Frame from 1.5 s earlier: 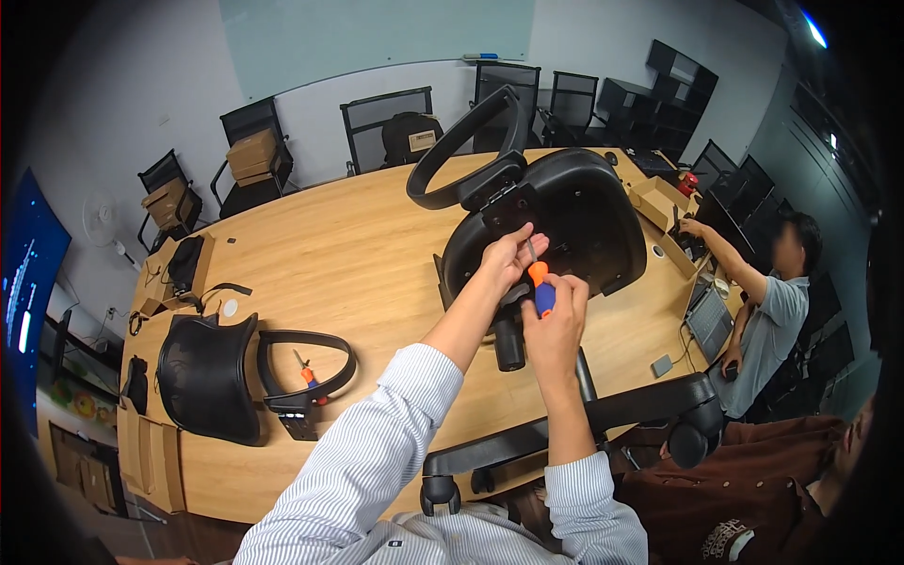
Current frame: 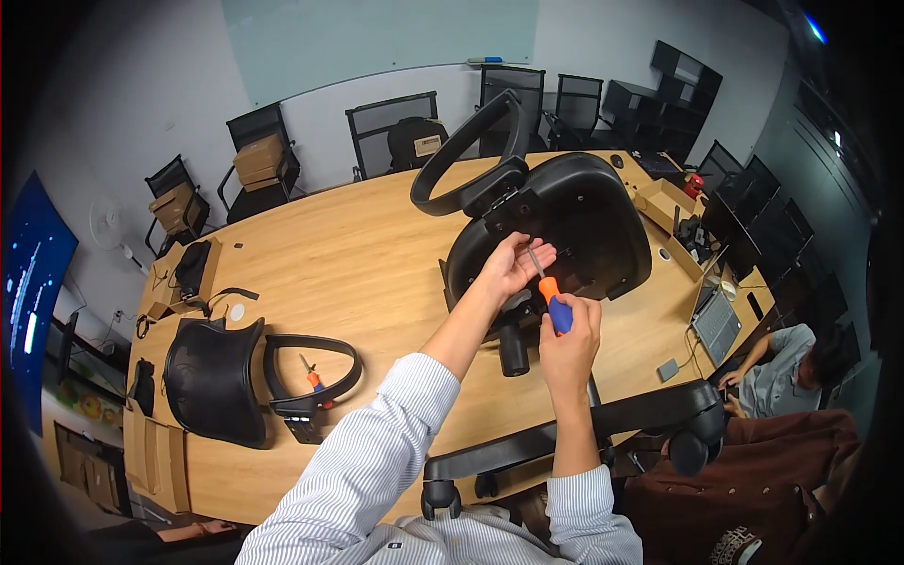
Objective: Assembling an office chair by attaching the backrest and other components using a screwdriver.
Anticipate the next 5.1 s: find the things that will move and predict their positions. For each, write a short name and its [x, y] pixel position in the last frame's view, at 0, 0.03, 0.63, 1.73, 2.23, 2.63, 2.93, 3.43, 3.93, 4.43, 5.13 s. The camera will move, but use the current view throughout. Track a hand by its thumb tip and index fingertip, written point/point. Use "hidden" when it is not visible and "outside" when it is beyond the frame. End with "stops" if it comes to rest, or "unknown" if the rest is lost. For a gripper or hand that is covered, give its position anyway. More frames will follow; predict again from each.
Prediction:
orange and blue screwdriver: [548, 288] [548, 287] [552, 283] [551, 280] [550, 293] [550, 315] [539, 294] [549, 269] [536, 264] [523, 259] [517, 261]
left hand: [527, 236]/[539, 239] [526, 235]/[539, 239] [527, 234]/[543, 236] [528, 234]/[541, 239] [527, 233]/[538, 242] [407, 365]/[405, 361] [370, 438]/[364, 426] [368, 442]/[361, 429] [470, 277]/[486, 276] [508, 245]/[530, 246] [506, 246]/[527, 247]
right hand: [549, 317]/[563, 298] [550, 317]/[564, 298] [554, 305]/[570, 291] [553, 311]/[560, 290] [554, 308]/[568, 302] [563, 329]/[561, 323] [544, 311]/[545, 299] [551, 291]/[552, 279] unknown

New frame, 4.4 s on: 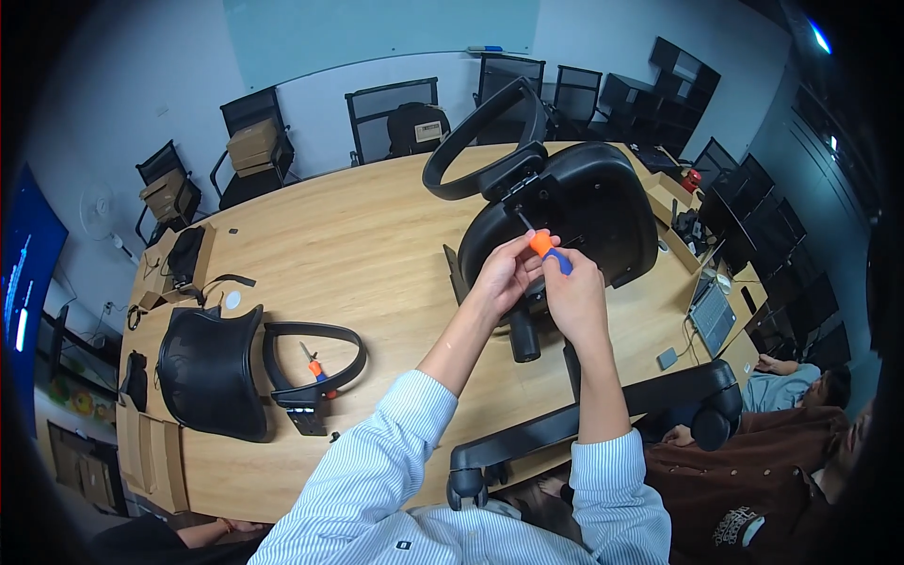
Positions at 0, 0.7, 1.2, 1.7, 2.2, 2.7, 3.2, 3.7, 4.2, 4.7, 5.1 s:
left hand: [526, 230]/[547, 232] [524, 231]/[544, 233] [522, 232]/[542, 235] [529, 233]/[538, 242] [534, 227]/[548, 235] [540, 227]/[547, 243] [511, 198]/[490, 194] [528, 200]/[510, 178] stops
right hand: [551, 255]/[553, 258] [529, 263]/[547, 253] [527, 272]/[545, 252] [530, 283]/[539, 250] [554, 264]/[565, 262] [544, 264]/[558, 248] [544, 274]/[559, 252] [553, 274]/[563, 246] [536, 263]/[549, 246] [542, 252]/[556, 236] [547, 256]/[551, 225]

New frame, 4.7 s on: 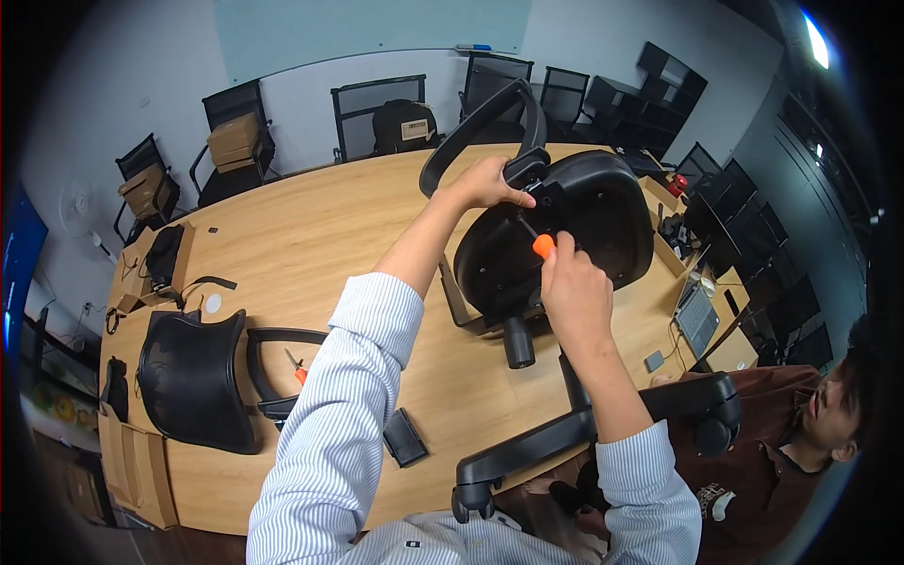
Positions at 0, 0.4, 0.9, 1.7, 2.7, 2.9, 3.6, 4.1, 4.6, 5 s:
right hand: [549, 262]/[563, 246] [555, 268]/[562, 237] [556, 266]/[571, 247] [563, 278]/[568, 259] [555, 276]/[574, 254] [557, 275]/[568, 249] [550, 270]/[578, 274] [553, 263]/[570, 256] [564, 270]/[569, 260] [558, 261]/[573, 276]

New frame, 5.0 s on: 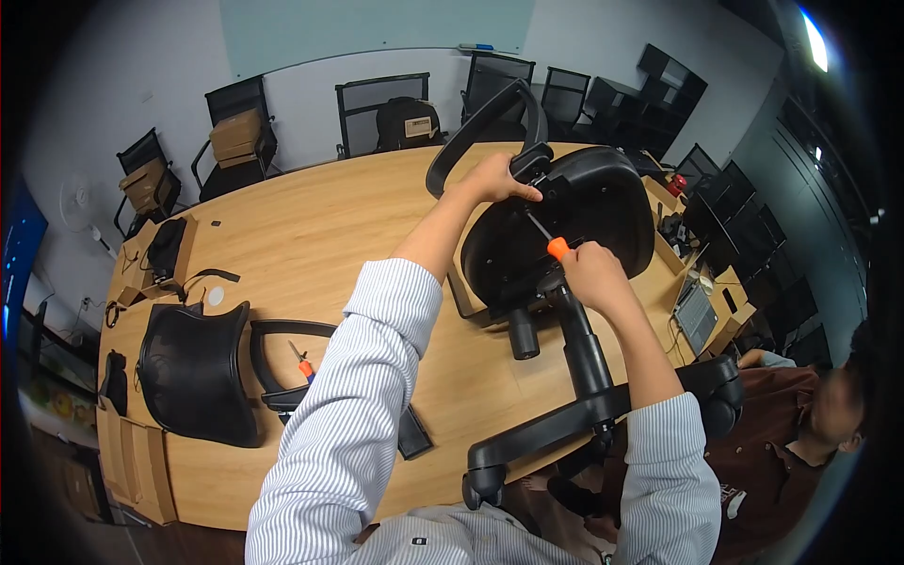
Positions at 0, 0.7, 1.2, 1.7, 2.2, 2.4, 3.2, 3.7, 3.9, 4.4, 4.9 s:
orange and blue screwdriver: [558, 249] [566, 248] [557, 243] [574, 251] [522, 314] [493, 321] [405, 339] [362, 371] [331, 373] [377, 409] [379, 405]
black loop armrest: [490, 143] [487, 146] [486, 145] [481, 148] [371, 174] [311, 241] [216, 335] [163, 366] [152, 391] [144, 442] [169, 477]
small dark screw: [527, 212] [527, 212] [527, 212] [537, 213] hidden hidden hidden hidden hidden [364, 417] hidden
left hand: [537, 202]/[516, 176] [538, 203]/[517, 180] [537, 197]/[515, 179] [544, 197]/[513, 185] [477, 215]/[435, 204] [426, 239]/[389, 239] [352, 313]/[304, 308] [318, 366]/[264, 367] [297, 369]/[247, 373] [236, 437]/[201, 435] [236, 486]/[214, 483]
right hand: [563, 250]/[577, 266] [564, 258]/[582, 264] [561, 256]/[571, 249] [572, 252]/[589, 261] [512, 317]/[529, 305] [481, 328]/[494, 316] [371, 301]/[367, 318] [328, 348]/[326, 363] [306, 345]/[304, 362] [348, 407]/[361, 410] [368, 419]/[372, 409]

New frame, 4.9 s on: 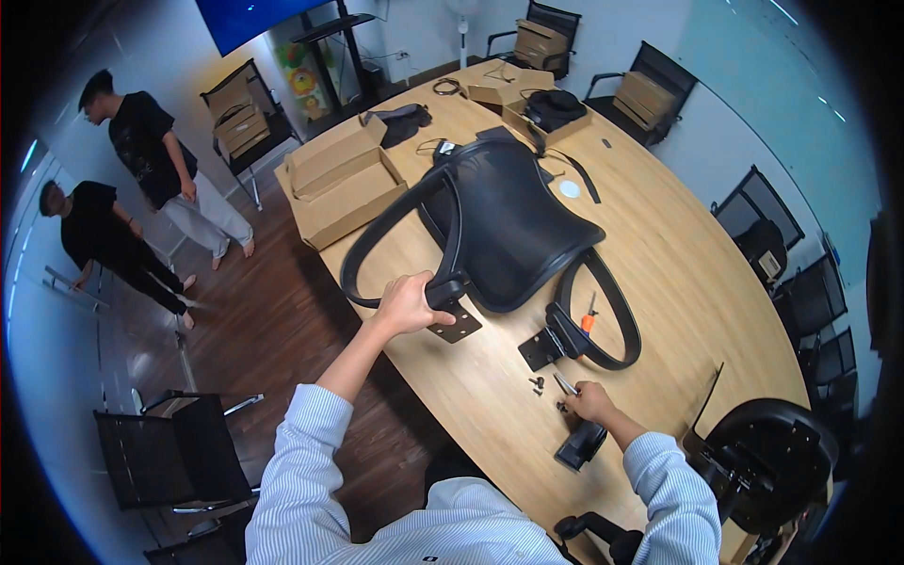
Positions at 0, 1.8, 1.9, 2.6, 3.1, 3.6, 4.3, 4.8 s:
orange and blue screwdriver: [585, 403] [771, 440] hidden outside outside outside hidden hidden
black office chair seat with wheeled base: [767, 459] [767, 459] [767, 459] [768, 449] [774, 449] [772, 462] [779, 459] [773, 442]
left hand: [451, 322]/[431, 293] [539, 355]/[543, 324] [611, 432]/[621, 413] [699, 467]/[697, 473] [707, 463]/[700, 468] [729, 459]/[721, 459] [744, 455]/[736, 451] [724, 455]/[715, 453]
right hand: [568, 401]/[575, 397] [757, 446]/[773, 421] unknown

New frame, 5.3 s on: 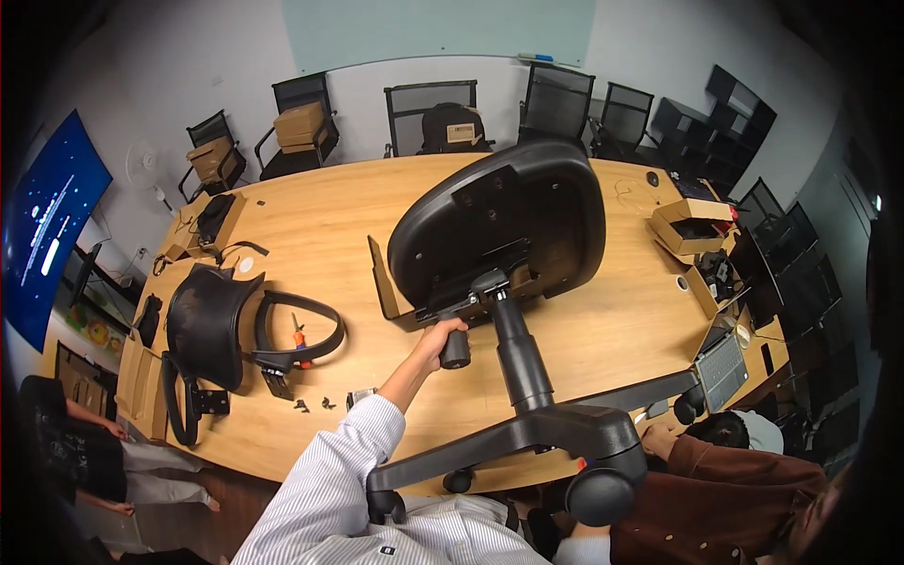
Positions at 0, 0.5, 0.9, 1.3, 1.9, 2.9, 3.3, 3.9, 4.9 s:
orange and blue screwdriver: [582, 462] [557, 334] [497, 295] [494, 280] [494, 280] [502, 276] [501, 272] [501, 271] [505, 279]
black office chair seat with wheeled base: [497, 233] [457, 236] [467, 227] [473, 225] [465, 224] stops
left hand: [464, 327]/[464, 333] [445, 333]/[447, 339] [449, 327]/[452, 333] [446, 321]/[438, 330] [487, 251]/[496, 263] [490, 243]/[498, 255] [501, 247]/[505, 257] [496, 248]/[503, 257] [492, 249]/[502, 251]
right hand: [631, 434]/[618, 429] [561, 344]/[555, 321] [494, 289]/[493, 275] [492, 272]/[487, 260] [496, 271]/[489, 264] [516, 288]/[525, 281] [505, 302]/[512, 277] [507, 301]/[519, 278] [507, 303]/[516, 302]

